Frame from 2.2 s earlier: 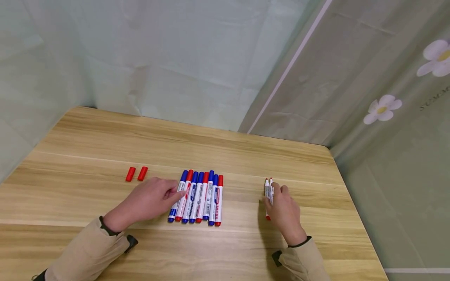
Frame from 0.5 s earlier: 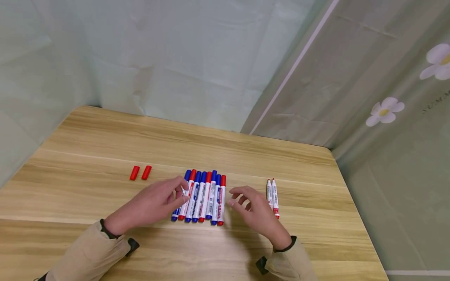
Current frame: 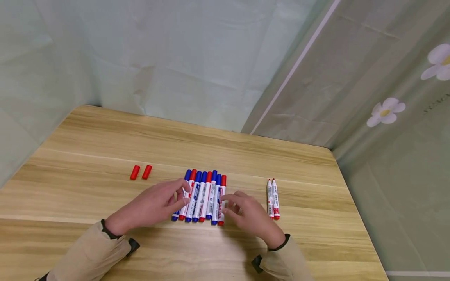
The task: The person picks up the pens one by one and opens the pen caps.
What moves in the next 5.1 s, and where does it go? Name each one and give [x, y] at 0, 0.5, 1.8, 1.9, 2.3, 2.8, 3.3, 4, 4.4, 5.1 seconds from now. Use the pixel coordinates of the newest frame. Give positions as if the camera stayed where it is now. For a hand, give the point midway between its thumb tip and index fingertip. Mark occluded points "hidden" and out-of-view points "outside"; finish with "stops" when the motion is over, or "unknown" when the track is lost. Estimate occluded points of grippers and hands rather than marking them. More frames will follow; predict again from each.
red whiteboard marker: [222, 201] [230, 197] [209, 204] [208, 205] [203, 208] [208, 207] stops
red marker cap: [224, 180] [228, 180] [197, 195] [195, 198] [189, 203] [194, 203] [196, 205] [200, 209] [203, 207] [200, 205]
left hand: [181, 199] [181, 202] [185, 196] [187, 200] [189, 208] [193, 207] [195, 209] stops
right hand: [213, 207] [217, 207] [211, 206] [211, 207] [209, 209] [199, 211] stops

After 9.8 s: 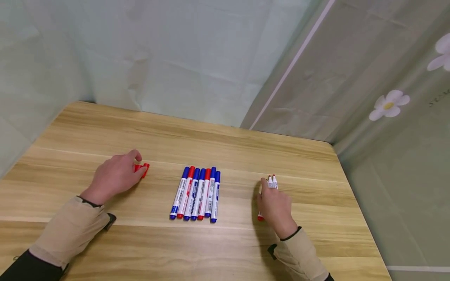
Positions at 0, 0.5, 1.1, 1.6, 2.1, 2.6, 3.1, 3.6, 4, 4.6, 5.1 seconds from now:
red whiteboard marker: [260, 197] [261, 196] [266, 195] [264, 195] [256, 191] [259, 192] [264, 188] [266, 203] stops
red marker cap: [138, 167] [139, 168] [140, 167] hidden hidden hidden hidden [134, 178] stops
blue whiteboard marker: [216, 197] [216, 197] [216, 197] [216, 197] [216, 197] [216, 197] [216, 197] [216, 197] [216, 197] [230, 197] [233, 196]
blue marker cap: [218, 176] [218, 176] [218, 176] [218, 176] [218, 176] [218, 176] [218, 176] [218, 176] [218, 176] [231, 178] [228, 179]
left hand: [132, 168] [134, 167] [137, 167] [144, 168] [153, 172] [155, 176] [157, 178] [162, 184] [166, 190] [170, 193] [176, 196]
right hand: [253, 189] [253, 190] [254, 190] [250, 188] [239, 186] [246, 198] [247, 195] [217, 192] [210, 194] [214, 202] [224, 198]

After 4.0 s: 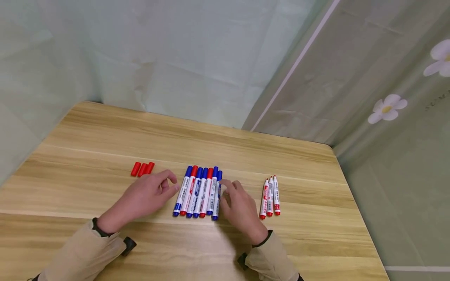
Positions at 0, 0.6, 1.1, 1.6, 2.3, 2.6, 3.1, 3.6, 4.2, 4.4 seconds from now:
blue whiteboard marker: [217, 196] [231, 196] [234, 194] [228, 197] [215, 210] [214, 213] [213, 213] [217, 215] [213, 218] [212, 217]
blue marker cap: [219, 176] [232, 177] [230, 178] [216, 184] [201, 207] [203, 210] [204, 211] [208, 215] [203, 217] [202, 217]
left hand: [170, 187] [174, 190] [180, 193] [190, 188] [201, 213] [203, 218] [204, 219] [207, 221] [203, 226] [202, 225]
right hand: [212, 192] [216, 200] [225, 196] [218, 199] [202, 211] [198, 217] [199, 217] [202, 222] [198, 225] [199, 226]

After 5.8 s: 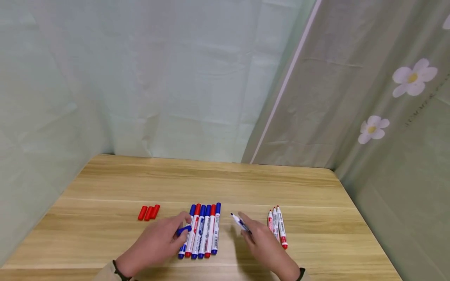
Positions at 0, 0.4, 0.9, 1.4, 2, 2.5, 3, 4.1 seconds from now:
blue whiteboard marker: [240, 223] [248, 216] [252, 224] [257, 233] [262, 233] [265, 232] [264, 225] [260, 231]
blue marker cap: [184, 229] hidden hidden hidden hidden [162, 213] stops
left hand: [182, 229] [169, 218] [163, 220] [161, 221] [161, 223] [165, 227] [170, 230] [181, 240]
right hand: [232, 222] [236, 225] [239, 234] [244, 234] [248, 232] [251, 231] [251, 230] [239, 235]

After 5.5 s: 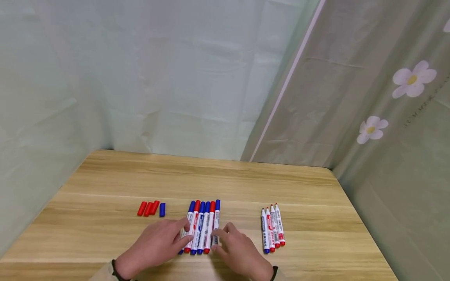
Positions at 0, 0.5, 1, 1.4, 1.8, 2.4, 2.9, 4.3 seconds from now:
blue whiteboard marker: [216, 224] [221, 223] [228, 223] [230, 221] [227, 225] [219, 237] [215, 244] [217, 249]
left hand: [184, 238] [186, 241] [187, 243] [187, 243] [189, 237] [196, 233] [199, 245] [204, 253]
right hand: [203, 243] [206, 242] [215, 242] [221, 239] [223, 235] [223, 240] [219, 243] [209, 253]

